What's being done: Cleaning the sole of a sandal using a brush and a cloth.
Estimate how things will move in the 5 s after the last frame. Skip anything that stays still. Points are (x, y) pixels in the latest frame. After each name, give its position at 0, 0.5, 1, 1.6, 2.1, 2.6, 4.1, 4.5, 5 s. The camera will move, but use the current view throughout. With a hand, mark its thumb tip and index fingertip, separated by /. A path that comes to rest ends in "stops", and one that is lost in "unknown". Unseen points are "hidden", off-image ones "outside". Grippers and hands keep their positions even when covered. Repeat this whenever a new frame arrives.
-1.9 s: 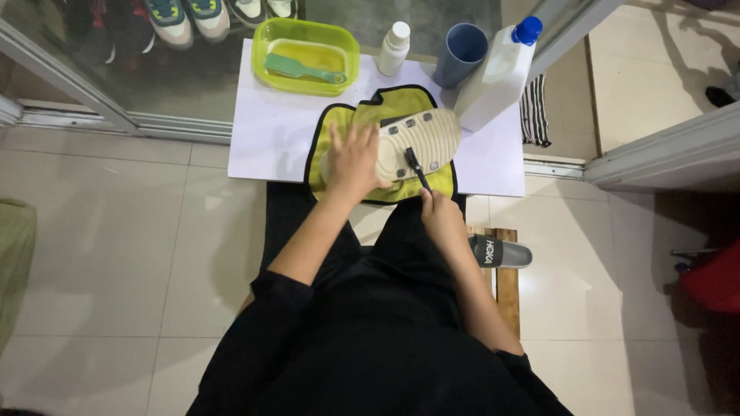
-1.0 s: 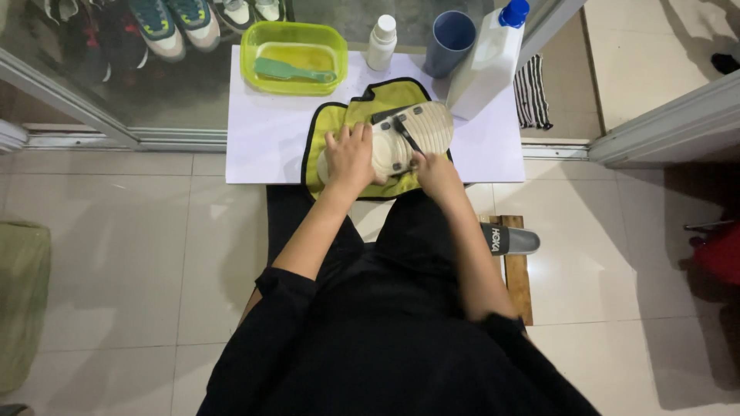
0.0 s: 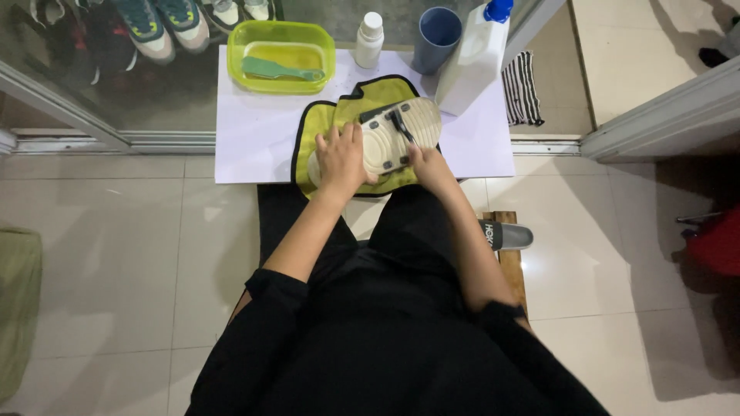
small black brush: (406, 134) (425, 169) (431, 163) (431, 144) (418, 114) (425, 117) (440, 114) (442, 116) (458, 143)
right hand: (407, 146)/(407, 161) (432, 180)/(431, 192) (435, 172)/(438, 189) (441, 154)/(442, 168) (419, 120)/(422, 134) (428, 123)/(432, 139) (444, 122)/(448, 136) (446, 123)/(453, 137) (461, 150)/(465, 164)

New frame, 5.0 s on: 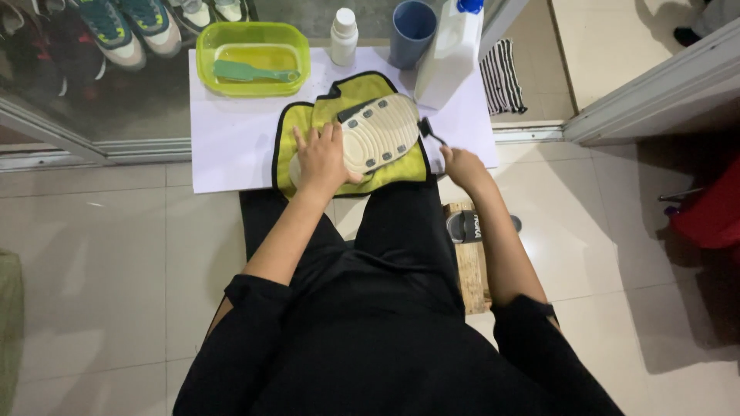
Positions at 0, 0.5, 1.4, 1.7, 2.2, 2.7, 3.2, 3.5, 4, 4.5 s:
gray HOKA slide sandal with cream sole: (356, 140) (355, 137) (318, 143) (318, 147) stops
small black brush: (438, 139) (439, 112) (400, 142) (399, 147) (403, 150) (404, 138) (398, 123) (399, 120) (397, 121) (404, 130)
left hand: (357, 184)/(337, 126) (358, 185)/(334, 127) (360, 174)/(345, 101) (359, 178)/(338, 110) stops
right hand: (442, 146)/(447, 159) (443, 122)/(449, 135) (403, 153)/(407, 163) (403, 158)/(407, 171) (411, 160)/(414, 168) (411, 146)/(416, 158) (405, 127)/(408, 138) (401, 126)/(406, 136) (398, 127)/(411, 137) (410, 134)/(414, 144)

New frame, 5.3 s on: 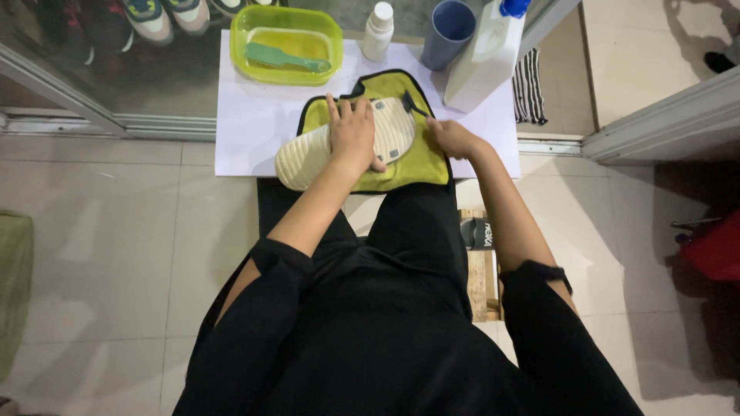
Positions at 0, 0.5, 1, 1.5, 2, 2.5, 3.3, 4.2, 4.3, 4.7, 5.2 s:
gray HOKA slide sandal with cream sole: (345, 142) (343, 141) (345, 142) (346, 141) (347, 141) (346, 143) (356, 120) (375, 139) stops
small black brush: (421, 113) (411, 109) (419, 135) (415, 155) (406, 159) (417, 172) (417, 171) (325, 67) (310, 53) (299, 54) (299, 54)
left hand: (381, 174)/(366, 107) (381, 171)/(365, 105) (380, 176)/(366, 106) (382, 173)/(366, 105) (380, 173)/(364, 106) (322, 195)/(294, 125) (337, 173)/(318, 145) (329, 174)/(334, 158) (342, 186)/(329, 149) (304, 194)/(274, 179) (325, 192)/(334, 173)
right hand: (431, 118)/(429, 138) (410, 116)/(419, 129) (421, 144)/(428, 157) (420, 165)/(423, 178) (409, 169)/(414, 182) (422, 183)/(417, 198) (421, 188)/(421, 195) (337, 84)/(333, 69) (318, 62)/(313, 44) (442, 146)/(456, 130) (429, 156)/(422, 165)

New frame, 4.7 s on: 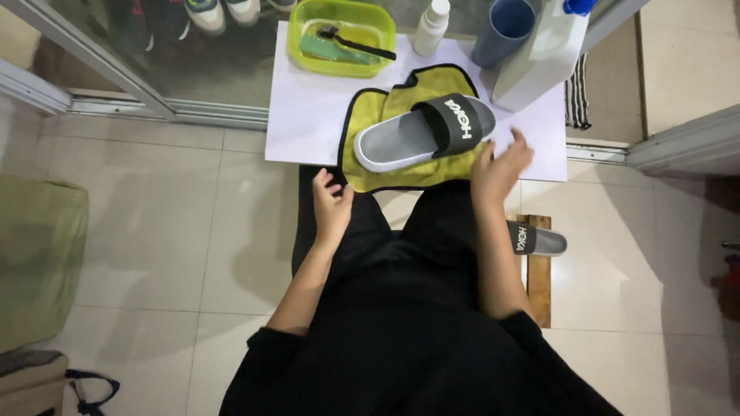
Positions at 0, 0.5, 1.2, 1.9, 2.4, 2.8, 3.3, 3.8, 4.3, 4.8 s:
left hand: (350, 187)/(322, 170) (373, 186)/(383, 168) (368, 168)/(365, 166) (383, 170)/(360, 156) (364, 180)/(360, 175) (370, 172)/(368, 169) (381, 147)/(344, 125) (367, 160)/(362, 156) (366, 130)/(365, 148) (361, 134)/(361, 135)
right hand: (494, 147)/(510, 131) (476, 156)/(468, 165) (402, 195)/(416, 179) (408, 168)/(404, 172) (405, 187)/(405, 181) (405, 176)/(403, 174) (398, 167)/(401, 146) (398, 191)/(400, 168) (440, 129)/(484, 106) (459, 139)/(486, 98)

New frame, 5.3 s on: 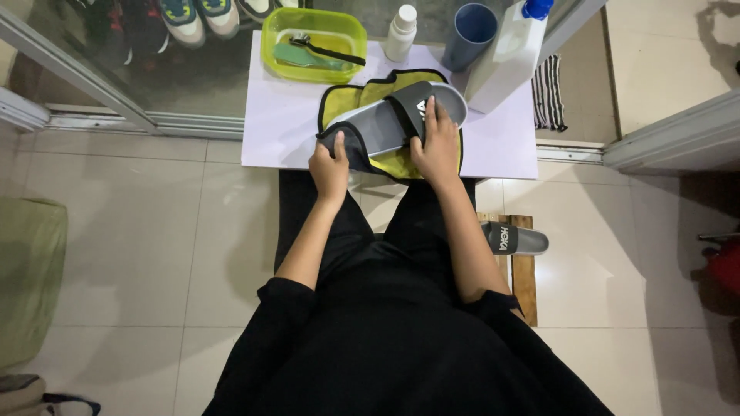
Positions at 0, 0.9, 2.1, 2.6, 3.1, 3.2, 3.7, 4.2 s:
yellow cloth with black trim: (391, 125) (391, 127) (386, 132) (380, 135) (370, 133) (371, 131) (384, 144) (370, 137)
left hand: (339, 133)/(339, 150) (327, 131)/(329, 148) (354, 183)/(357, 142) (366, 173)/(367, 150) (377, 172)/(375, 153) (372, 173)/(373, 151) (357, 163)/(347, 143) (363, 169)/(354, 151)
right hand: (417, 139)/(429, 97) (410, 140)/(415, 97) (450, 154)/(475, 140) (425, 173)/(429, 177) (408, 166)/(404, 146) (390, 177)/(383, 159) (473, 149)/(472, 142) (417, 129)/(425, 103)

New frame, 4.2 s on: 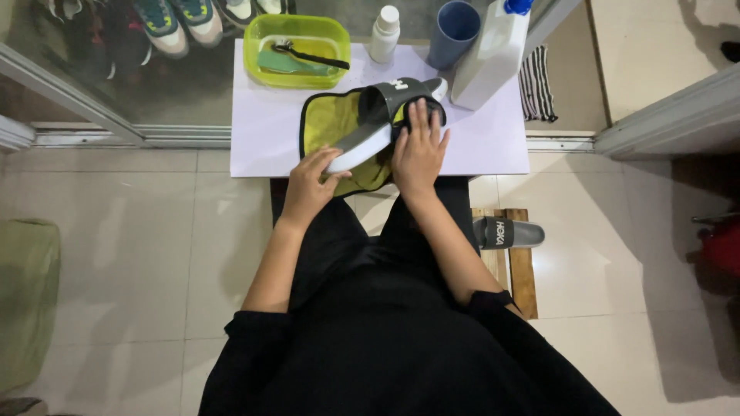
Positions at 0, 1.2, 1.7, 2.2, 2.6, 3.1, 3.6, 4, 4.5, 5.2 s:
gray HOKA slide sandal with cream sole: (382, 124) (378, 139) (366, 149) (365, 138) (366, 137) (365, 140) (357, 126) (358, 135) (356, 133) (351, 137)
left hand: (352, 174)/(342, 156) (366, 184)/(351, 133) (382, 115)/(387, 126) (373, 104)/(395, 107) (371, 98)/(386, 94) (387, 113)/(387, 122) (368, 76)/(369, 97) (372, 98)/(371, 114) (370, 93)/(373, 111) (386, 89)/(365, 118)
right hand: (405, 130)/(411, 104) (435, 125)/(434, 122) (411, 152)/(409, 148) (396, 144)/(397, 138) (389, 156)/(391, 152) (427, 103)/(428, 99) (449, 141)/(452, 133) (438, 136)/(440, 132) (440, 145)/(441, 139) (431, 146)/(432, 143)

